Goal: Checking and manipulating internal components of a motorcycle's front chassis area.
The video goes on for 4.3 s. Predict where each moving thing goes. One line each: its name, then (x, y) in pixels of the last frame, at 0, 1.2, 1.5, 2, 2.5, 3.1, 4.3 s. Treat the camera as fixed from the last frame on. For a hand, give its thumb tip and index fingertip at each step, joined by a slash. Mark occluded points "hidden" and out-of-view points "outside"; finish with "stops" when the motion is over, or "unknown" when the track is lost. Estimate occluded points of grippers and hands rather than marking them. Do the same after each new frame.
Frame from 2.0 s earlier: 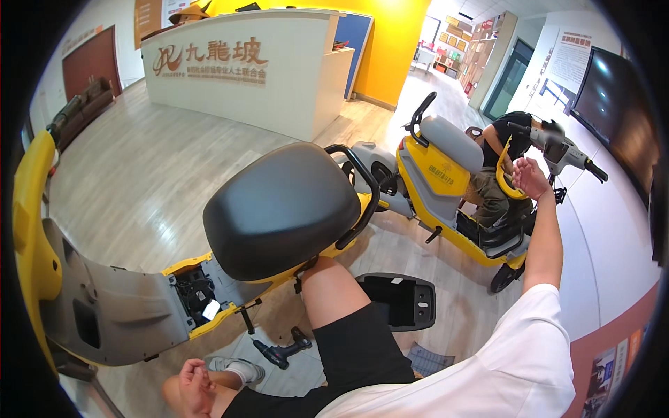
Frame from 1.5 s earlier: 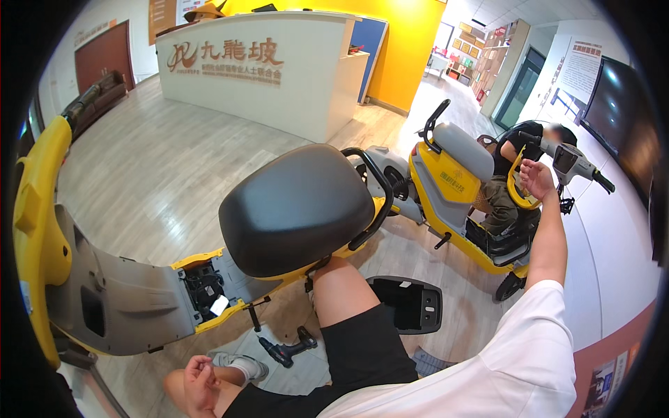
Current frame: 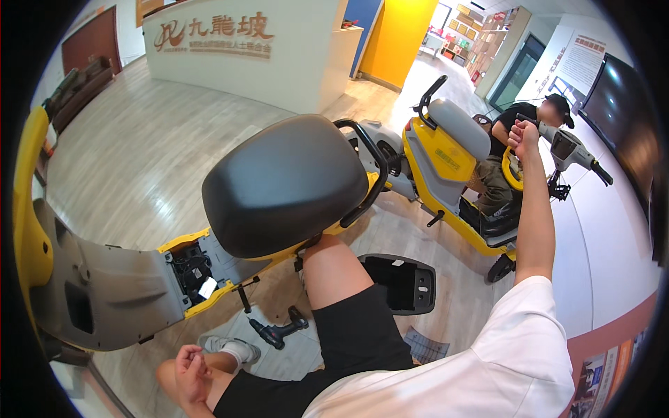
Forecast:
left hand: (197, 355)/(197, 349) (198, 356)/(199, 351) (199, 355)/(200, 351) (392, 323)/(387, 164) (262, 333)/(256, 286) (222, 331)/(213, 313) (205, 281)/(195, 270)
right hand: (518, 123)/(517, 121) (558, 175)/(560, 181) (525, 184)/(525, 179) (519, 301)/(454, 146) (442, 227)/(433, 220) (276, 342)/(274, 334) (269, 344)/(267, 343)

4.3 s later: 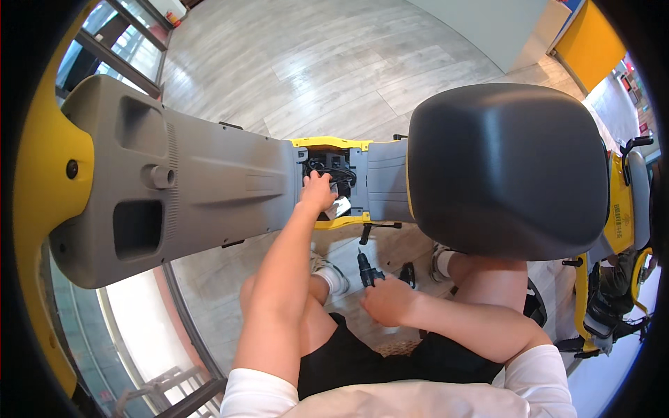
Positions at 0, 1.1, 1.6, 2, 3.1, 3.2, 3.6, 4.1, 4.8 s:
black electronic module with wires: (331, 187) (331, 187) (331, 187) (331, 187) (336, 201) stops
black cable with white tag: (339, 208) (340, 208) (333, 222) (332, 214) (338, 211) stops
left hand: (335, 197)/(329, 179) (333, 204)/(333, 208) (331, 236)/(330, 238) (325, 237)/(320, 230) (343, 200)/(344, 186) (340, 199)/(341, 184) (332, 208)/(329, 178) (328, 212)/(330, 179) unknown

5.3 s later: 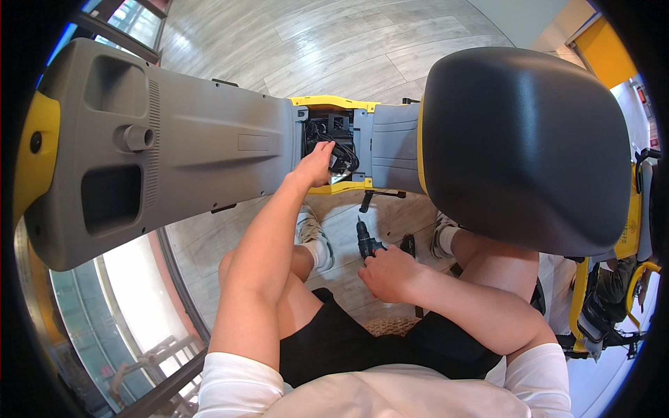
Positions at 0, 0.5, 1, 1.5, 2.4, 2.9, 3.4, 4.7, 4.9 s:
left hand: (324, 174)/(332, 143) (324, 174)/(331, 142) (324, 173)/(330, 142) (331, 184)/(333, 152) (344, 200)/(346, 180) (348, 204)/(351, 184) (345, 208)/(348, 188) (344, 213)/(344, 199) (348, 215)/(349, 196)
right hand: (376, 287)/(374, 276) (374, 283)/(373, 277) (374, 282)/(374, 277) (370, 272)/(373, 264) (497, 287)/(491, 290) (474, 284)/(476, 287) (475, 288)/(479, 292) (497, 288)/(500, 295) (498, 286)/(501, 294)

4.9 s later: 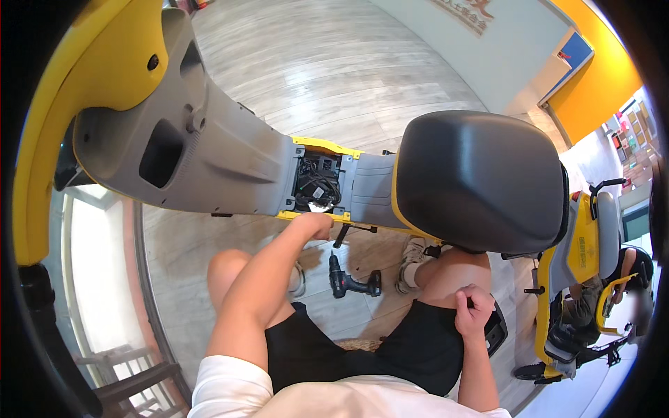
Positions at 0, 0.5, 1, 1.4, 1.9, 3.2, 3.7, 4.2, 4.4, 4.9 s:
left hand: (327, 242)/(329, 228) (326, 237)/(330, 222) stops
right hand: (458, 291)/(462, 297) (546, 310)/(524, 325) (566, 272)/(554, 288) (558, 280)/(546, 297) (516, 284)/(507, 305) (465, 279)/(465, 292) (447, 290)/(455, 301) (350, 290)/(352, 287) (348, 292)/(346, 290) (347, 285)/(345, 283)

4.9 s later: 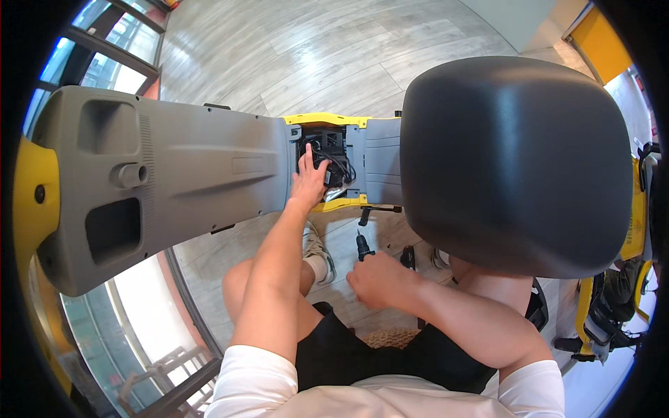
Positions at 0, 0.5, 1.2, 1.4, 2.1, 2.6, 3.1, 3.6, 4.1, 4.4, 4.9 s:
black electronic module with wires: (328, 178) (314, 146) (337, 209) (338, 216) (341, 207) (341, 205) stops
left hand: (323, 183)/(326, 161) (312, 130)/(316, 146) (341, 189)/(347, 206) (344, 200)/(346, 209) (344, 177)/(349, 192) (343, 192)/(341, 204) (327, 194)/(330, 198) (309, 174)/(307, 172) (312, 189)/(312, 186) stops
right hand: (365, 290)/(363, 285) (361, 294)/(365, 278) (361, 270)/(368, 258) (353, 265)/(348, 253) (326, 229)/(342, 190) (326, 204)/(331, 191) (327, 214)/(338, 187) (326, 210)/(330, 193) (326, 215)/(330, 199) (326, 214)/(331, 198) (325, 209)/(330, 192)

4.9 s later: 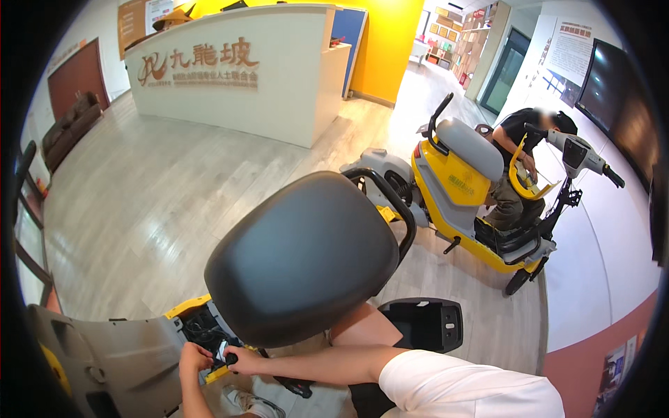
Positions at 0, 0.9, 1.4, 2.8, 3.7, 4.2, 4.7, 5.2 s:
black electronic module with wires: (231, 358) (227, 360) (227, 360) (227, 359) (231, 356) (244, 338) (253, 339) (260, 340)
left hand: (210, 361)/(209, 358) (210, 374)/(208, 366) (210, 375)/(210, 367) (215, 373)/(216, 367) (214, 367)/(219, 363) (210, 365)/(213, 359) (215, 369)/(218, 367) (214, 376)/(216, 373)
right hand: (228, 367)/(223, 354) (226, 370)/(221, 356) (226, 369)/(220, 354) (225, 369)/(221, 353) (226, 364)/(225, 351) (243, 345)/(240, 329) (254, 345)/(250, 327) (265, 349)/(254, 328)

